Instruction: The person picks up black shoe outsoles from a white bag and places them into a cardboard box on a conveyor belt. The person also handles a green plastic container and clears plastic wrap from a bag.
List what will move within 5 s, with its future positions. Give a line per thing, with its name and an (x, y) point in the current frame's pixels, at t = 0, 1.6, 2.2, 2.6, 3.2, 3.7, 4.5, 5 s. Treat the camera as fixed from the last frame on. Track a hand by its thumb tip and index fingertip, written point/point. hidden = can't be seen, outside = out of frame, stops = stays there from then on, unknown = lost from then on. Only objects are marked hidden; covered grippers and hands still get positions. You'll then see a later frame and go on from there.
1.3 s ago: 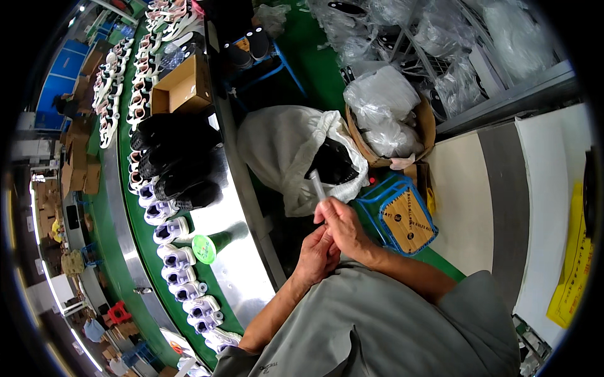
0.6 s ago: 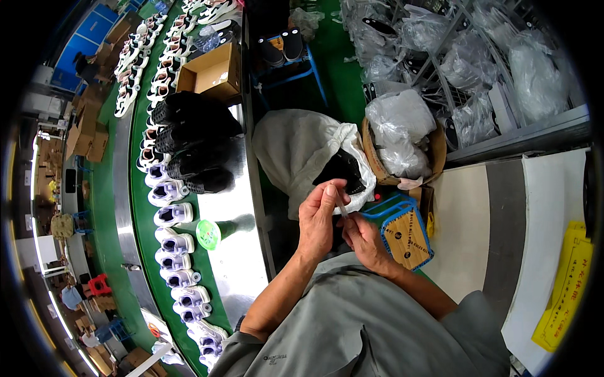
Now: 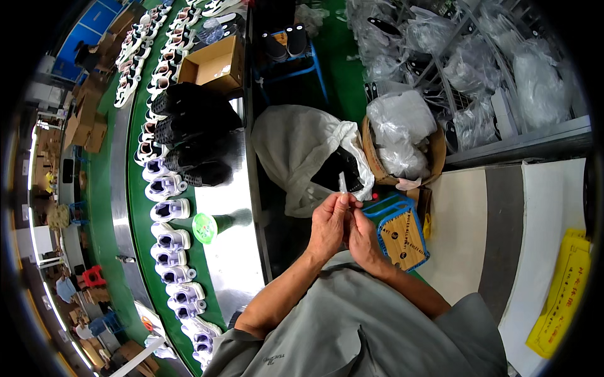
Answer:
translucent drinking straw: (345, 205) (399, 256) (350, 232) (347, 220) (378, 242) (241, 249) hidden hidden
left hand: (344, 194)/(354, 202) (328, 192)/(318, 186) (335, 221)/(336, 219) (321, 217)/(323, 218) (318, 250)/(316, 242) (240, 249)/(199, 240) (235, 234)/(204, 225) (233, 236)/(206, 227)
right hand: (345, 214)/(343, 214) (412, 214)/(405, 219) (349, 211)/(336, 213) (358, 226)/(358, 217) (411, 242)/(403, 244) (249, 236)/(252, 232) (201, 237)/(200, 233) (207, 242)/(202, 237)

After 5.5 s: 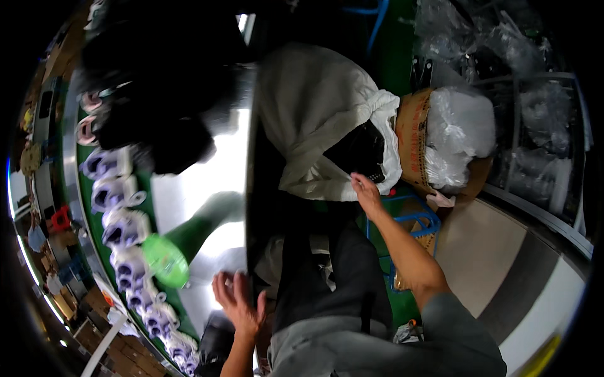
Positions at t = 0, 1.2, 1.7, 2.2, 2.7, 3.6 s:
left hand: (262, 293)/(235, 276) (434, 326)/(442, 322) unknown
right hand: (351, 180)/(351, 174) (439, 337)/(444, 325) unknown

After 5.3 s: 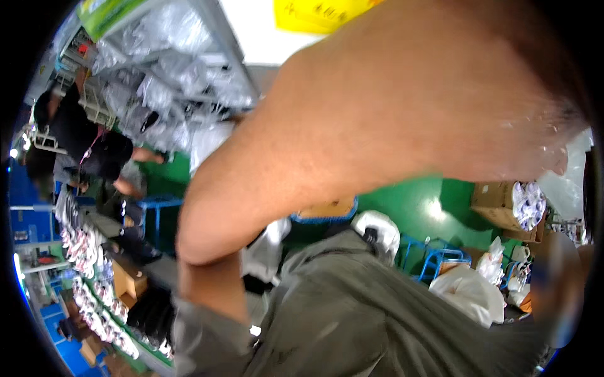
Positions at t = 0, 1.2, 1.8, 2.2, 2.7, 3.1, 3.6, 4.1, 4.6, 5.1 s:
green plastic drink cup: hidden hidden hidden hidden (247, 364) (240, 350) outside outside outside outside

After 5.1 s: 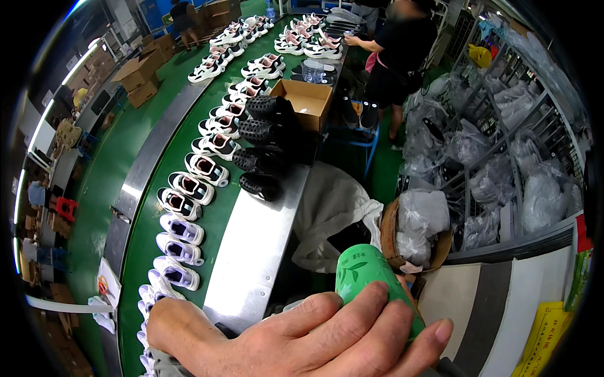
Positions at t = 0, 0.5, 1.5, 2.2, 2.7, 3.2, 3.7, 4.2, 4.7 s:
green plastic drink cup: (377, 292) (374, 277) (358, 252) (372, 226) (372, 222) (384, 259) (314, 209) (288, 199) (293, 160)
left hand: (398, 326)/(449, 325) (398, 315)/(442, 302) (404, 298)/(470, 292) (402, 272)/(474, 272) (402, 275)/(452, 250) (385, 296)/(406, 215) (324, 236)/(303, 195) (302, 215)/(278, 191) (312, 175)/(279, 156)
right hand: (372, 282)/(367, 277) (369, 281)/(365, 277) (367, 280)/(363, 276) (365, 278)/(361, 274) (363, 277)/(360, 272) (366, 275)/(362, 271) (372, 271)/(370, 265) (370, 307)/(367, 297) (385, 313)/(382, 305)

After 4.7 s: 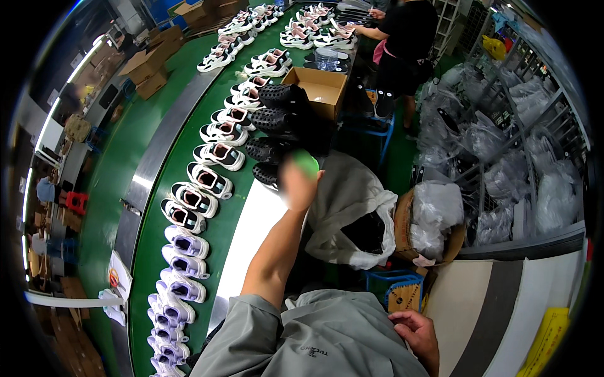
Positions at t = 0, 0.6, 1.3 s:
left hand: (325, 176)/(290, 157) (319, 248)/(311, 244) (314, 245)/(306, 243)
right hand: (395, 327)/(393, 318) (402, 367)/(382, 348) (391, 335)/(379, 320)

